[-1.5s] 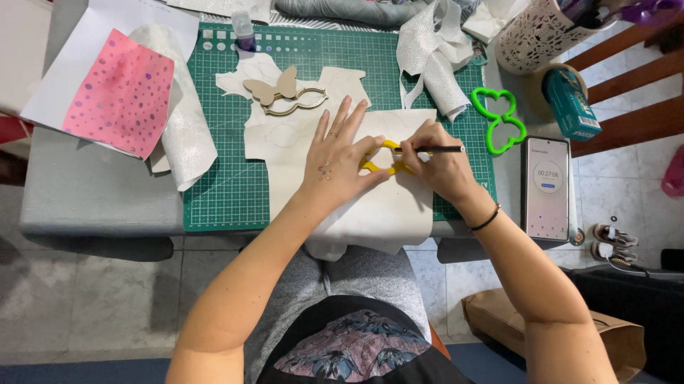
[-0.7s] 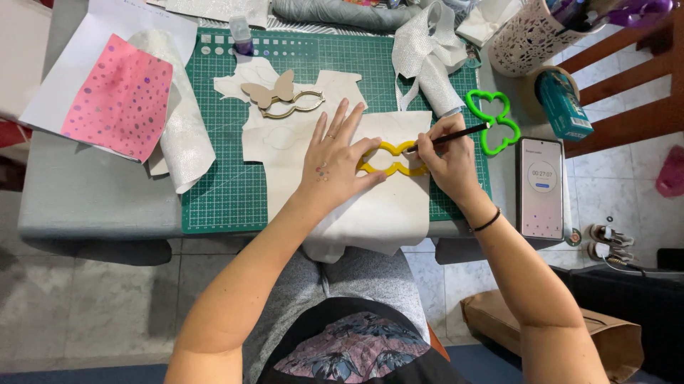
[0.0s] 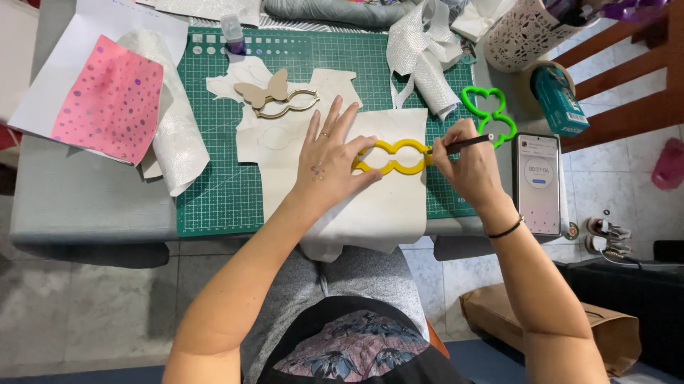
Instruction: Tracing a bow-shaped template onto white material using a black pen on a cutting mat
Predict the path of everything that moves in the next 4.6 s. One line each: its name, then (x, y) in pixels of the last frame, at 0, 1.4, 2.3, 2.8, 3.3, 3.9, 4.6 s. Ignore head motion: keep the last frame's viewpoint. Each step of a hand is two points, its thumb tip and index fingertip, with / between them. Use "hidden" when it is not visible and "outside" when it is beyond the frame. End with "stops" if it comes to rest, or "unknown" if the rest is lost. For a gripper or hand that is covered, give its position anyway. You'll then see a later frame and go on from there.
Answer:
yellow bow-shaped template: (392, 157) (391, 156) (392, 156) (391, 157) (396, 151) (352, 149) (322, 160)
black pen: (461, 144) (444, 145) (451, 118) (470, 148) (445, 151) (402, 163) (377, 153)
left hand: (382, 175)/(375, 140) (381, 175)/(374, 139) (382, 174)/(374, 141) (381, 175)/(373, 140) (316, 201)/(295, 153) (309, 202)/(274, 137) (313, 180)/(295, 144)
right hand: (437, 139)/(450, 141) (417, 149)/(431, 146) (426, 139)/(434, 129) (445, 134)/(435, 119) (410, 172)/(415, 133) (366, 174)/(375, 130) (340, 178)/(343, 139)

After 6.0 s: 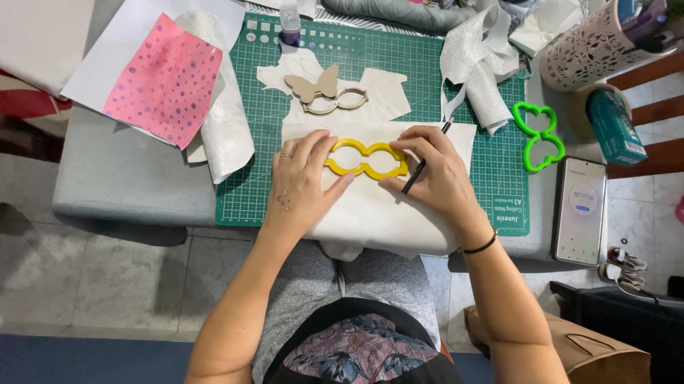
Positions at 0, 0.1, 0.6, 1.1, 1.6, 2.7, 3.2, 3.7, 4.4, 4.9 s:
yellow bow-shaped template: (366, 159) (365, 159) (366, 165) (368, 164) (365, 162) (365, 164) (365, 164) (365, 165) (363, 164) (345, 158)
black pen: (423, 163) (423, 164) (425, 164) (426, 165) (424, 165) (423, 166) (423, 166) (419, 172) (417, 130) (383, 153)
left hand: (353, 174)/(335, 140) (354, 175)/(336, 141) (354, 178)/(338, 145) (355, 178)/(341, 145) (354, 175)/(338, 143) (356, 175)/(337, 141) (357, 176)/(349, 140) stops
right hand: (379, 182)/(392, 144) (378, 183)/(392, 145) (381, 188)/(394, 148) (383, 188)/(395, 150) (381, 186)/(394, 148) (379, 187)/(392, 150) (379, 188)/(391, 151) (378, 188)/(390, 153) (387, 137)/(400, 127) (352, 151)/(365, 149)

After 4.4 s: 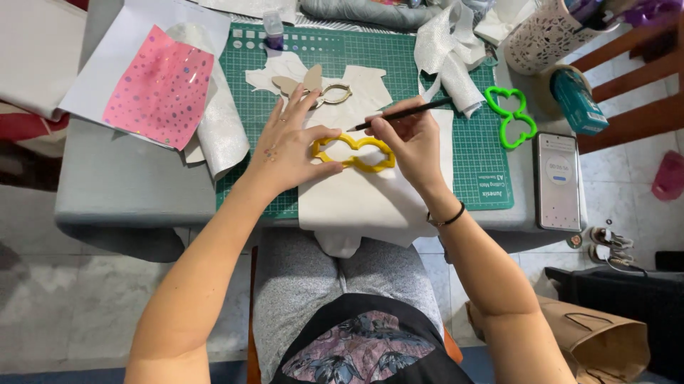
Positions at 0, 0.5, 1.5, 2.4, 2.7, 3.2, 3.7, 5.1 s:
yellow bow-shaped template: (354, 153) (336, 149) (332, 151) (354, 153) (354, 153) (348, 157) (349, 154) (354, 153)
black pen: (400, 114) (371, 140) (364, 139) (383, 114) (385, 115) (369, 131) (375, 142) (425, 149)
right hand: (373, 123)/(385, 113) (342, 141)/(355, 137) (333, 143)/(346, 140) (359, 134)/(367, 128) (363, 137)/(372, 131) (338, 140)/(351, 134) (351, 142)/(362, 139) (396, 148)/(408, 148)

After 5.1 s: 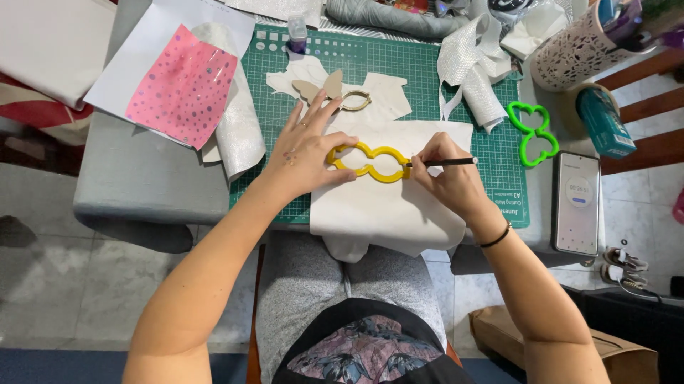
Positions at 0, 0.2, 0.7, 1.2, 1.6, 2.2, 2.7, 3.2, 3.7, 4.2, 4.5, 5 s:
yellow bow-shaped template: (370, 161) (369, 162) (370, 161) (370, 161) (370, 161) (370, 162) (370, 162) (372, 159) (532, 134) (454, 185) (436, 184) (436, 187)
black pen: (442, 162) (439, 162) (435, 162) (446, 146) (438, 141) (412, 166) (413, 152) (406, 166) (557, 182) (493, 200) (477, 193) (488, 197)
left hand: (359, 177)/(355, 143) (358, 176)/(355, 142) (359, 176)/(355, 142) (357, 177)/(355, 141) (359, 177)/(355, 142) (357, 176)/(355, 142) (357, 177)/(356, 144) (365, 199)/(359, 196) (383, 233)/(372, 205) (396, 211)/(382, 186) (421, 204)/(408, 164) (421, 201)/(407, 170)
right hand: (412, 159)/(425, 160) (412, 159)/(425, 159) (402, 164)/(418, 162) (416, 148)/(430, 146) (410, 151)/(421, 149) (391, 174)/(401, 165) (389, 154)/(401, 151) (372, 177)/(378, 127) (528, 165)/(561, 133) (454, 207)/(487, 166) (438, 205)/(458, 156) (449, 208)/(474, 165)

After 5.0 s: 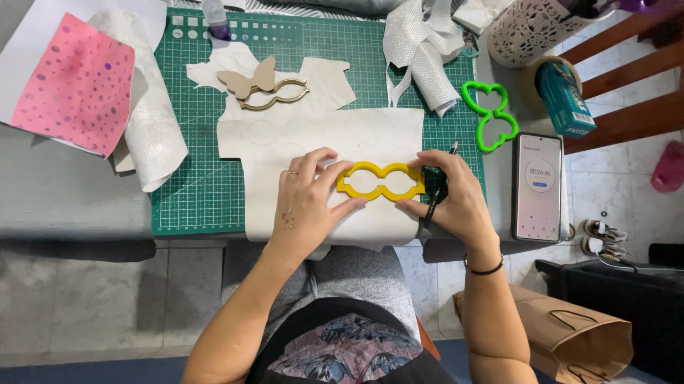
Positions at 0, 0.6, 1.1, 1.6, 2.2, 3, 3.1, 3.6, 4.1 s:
yellow bow-shaped template: (382, 181) (384, 183) (384, 184) (380, 185) (363, 180) (366, 182) (367, 182) (383, 185) (384, 185)
black pen: (437, 190) (440, 191) (441, 192) (442, 159) (394, 184) (404, 174) (404, 170) (416, 148) (423, 150)
left hand: (365, 199)/(348, 165) (367, 199)/(352, 167) (371, 200)/(366, 166) stops
right hand: (399, 203)/(421, 155) (402, 204)/(424, 159) (401, 202)/(402, 174) (399, 174)/(416, 162) (356, 181)/(374, 179) (367, 181)/(382, 178) (368, 183)/(384, 178) (383, 173)/(394, 165) (390, 170)/(402, 166)

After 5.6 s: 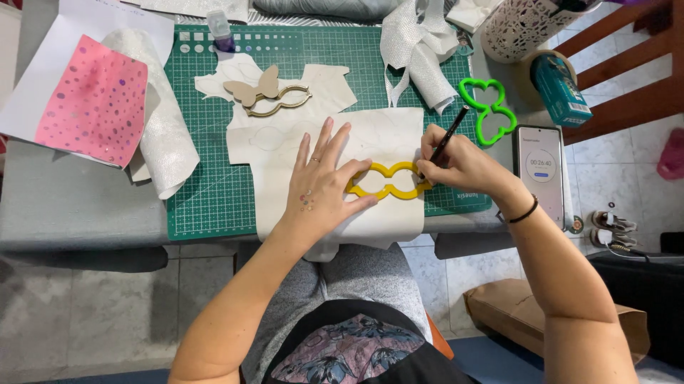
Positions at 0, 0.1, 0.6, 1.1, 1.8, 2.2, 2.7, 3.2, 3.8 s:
yellow bow-shaped template: (388, 180) (388, 180) (387, 181) (371, 181) (375, 182) (386, 182) stops
black pen: (445, 141) (447, 138) (455, 154) (408, 170) (413, 176) (427, 186) (443, 163) (462, 176) (431, 188)
right hand: (419, 166)/(428, 160) (423, 164)/(432, 158) (421, 165)/(431, 160) (376, 175)/(393, 168) (378, 172)/(397, 170) (392, 175)/(409, 179) (408, 164)/(423, 164) (427, 170)/(440, 175) (396, 200)/(401, 160)

